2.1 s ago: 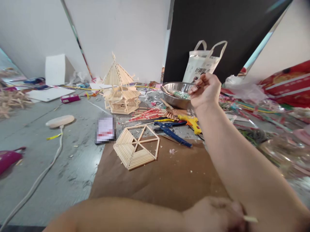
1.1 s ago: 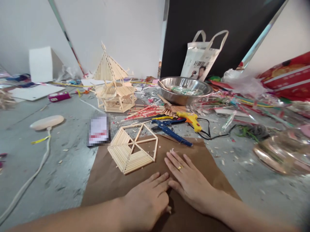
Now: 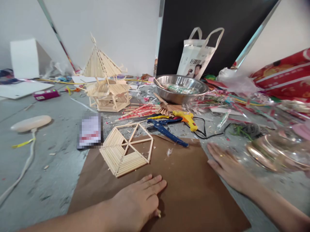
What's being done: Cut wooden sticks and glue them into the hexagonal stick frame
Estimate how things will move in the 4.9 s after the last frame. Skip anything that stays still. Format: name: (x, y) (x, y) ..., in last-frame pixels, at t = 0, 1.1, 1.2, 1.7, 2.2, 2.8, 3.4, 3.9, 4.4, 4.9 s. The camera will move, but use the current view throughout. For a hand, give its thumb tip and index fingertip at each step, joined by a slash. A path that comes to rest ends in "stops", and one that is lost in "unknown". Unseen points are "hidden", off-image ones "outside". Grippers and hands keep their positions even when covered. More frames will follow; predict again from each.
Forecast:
blue pipe cutter: (167, 133) (164, 113) (165, 107) (164, 106) (159, 114) (155, 120) (155, 122) stops
short wooden stick: (159, 215) (139, 108) (139, 108) (138, 112) (140, 114) (141, 115) hidden hidden hidden hidden
left hand: (159, 213)/(157, 206) (140, 107)/(141, 112) (140, 108)/(141, 113) (140, 112)/(140, 118) (141, 115)/(142, 118) (142, 120)/(145, 119) (143, 121)/(145, 124) (143, 121)/(146, 125) stops
right hand: (210, 162)/(207, 147) (167, 119)/(169, 116) (167, 116)/(169, 113) (162, 113)/(160, 111) unknown

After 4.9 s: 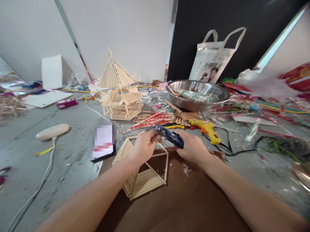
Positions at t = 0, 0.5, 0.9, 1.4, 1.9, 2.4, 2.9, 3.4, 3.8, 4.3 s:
blue pipe cutter: (170, 136) (170, 136) (170, 136) (173, 134) (175, 132) (181, 140) stops
yellow hot glue gun: (207, 128) (207, 128) (207, 128) (207, 128) (207, 128) (205, 126) (198, 117) (168, 133) (166, 134) (161, 138)
short wooden stick: hidden hidden hidden (158, 132) (153, 144) (148, 155) (144, 168) stops
left hand: (159, 136)/(161, 141) (158, 136)/(160, 142) (158, 136)/(159, 142) (160, 136)/(161, 142) (154, 146)/(154, 146) (154, 147)/(153, 146) (146, 168)/(145, 167) stops
right hand: (178, 146)/(175, 138) (178, 145)/(176, 139) (177, 144)/(177, 139) (177, 142)/(178, 137) (175, 136)/(182, 127) (204, 127)/(211, 125) (205, 119)/(211, 118) (184, 133)/(185, 130) (182, 135)/(183, 132) (178, 139)/(179, 136)

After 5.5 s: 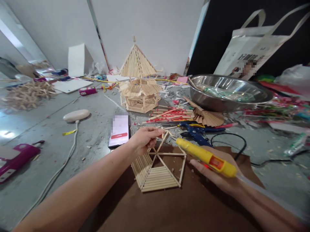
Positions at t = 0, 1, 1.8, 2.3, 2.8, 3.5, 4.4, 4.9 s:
yellow hot glue gun: (209, 159) (204, 170) (206, 168) (215, 155) (214, 156) (217, 157) (235, 129) (228, 128)
short wooden stick: (163, 135) (166, 138) (166, 138) (169, 142) (170, 142) (168, 141) (161, 157) (161, 164)
left hand: (165, 131)/(163, 134) (167, 133)/(166, 137) (168, 134)/(165, 138) (172, 139)/(170, 144) (172, 140)/(171, 145) (170, 138)/(169, 142) (160, 159)/(159, 160) (160, 164)/(160, 164)
right hand: (194, 163)/(193, 157) (193, 168)/(194, 164) (192, 168)/(196, 163) (197, 158)/(205, 164) (196, 159)/(204, 165) (198, 159)/(205, 163) (229, 130)/(232, 131) (235, 130)/(238, 129)

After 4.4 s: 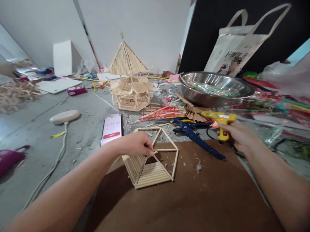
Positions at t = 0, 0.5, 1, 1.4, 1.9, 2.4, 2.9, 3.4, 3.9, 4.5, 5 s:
yellow hot glue gun: (222, 122) (214, 123) (211, 121) (211, 123) (208, 122) stops
short wooden stick: (154, 153) (154, 159) (153, 160) stops
left hand: (152, 154)/(152, 156) (153, 160)/(153, 160) stops
right hand: (217, 124)/(220, 124) (222, 123)/(225, 122) (216, 125)/(219, 120) (213, 126)/(215, 122) (211, 127)/(211, 123) (210, 127)/(209, 124) stops

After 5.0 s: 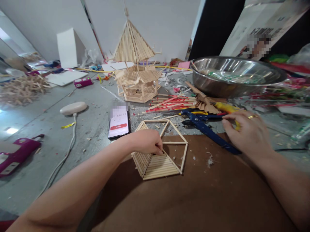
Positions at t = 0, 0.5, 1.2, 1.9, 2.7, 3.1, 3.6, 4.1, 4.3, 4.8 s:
right hand: (225, 120)/(224, 118) (224, 121)/(224, 119) (181, 165)/(173, 161) (177, 173)/(167, 165) (179, 172)/(169, 163) (179, 171)/(168, 162) (178, 174)/(166, 162) stops

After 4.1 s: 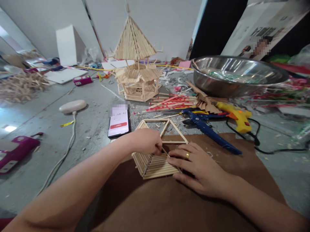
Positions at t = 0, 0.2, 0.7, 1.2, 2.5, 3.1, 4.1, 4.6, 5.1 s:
left hand: (159, 154)/(159, 154) (160, 154)/(160, 154) (159, 154)/(160, 154) (158, 129)/(153, 131) (151, 114)/(153, 117) (165, 131)/(163, 114) (162, 126)/(163, 118) (147, 117)/(150, 116) (155, 116)/(154, 117)
right hand: (178, 175)/(167, 163) (178, 175)/(167, 163) (178, 175)/(167, 163) (188, 162)/(175, 156) (184, 177)/(176, 176) (184, 171)/(176, 166) (193, 151)/(187, 147) (195, 144)/(189, 142) (194, 145)/(188, 143)

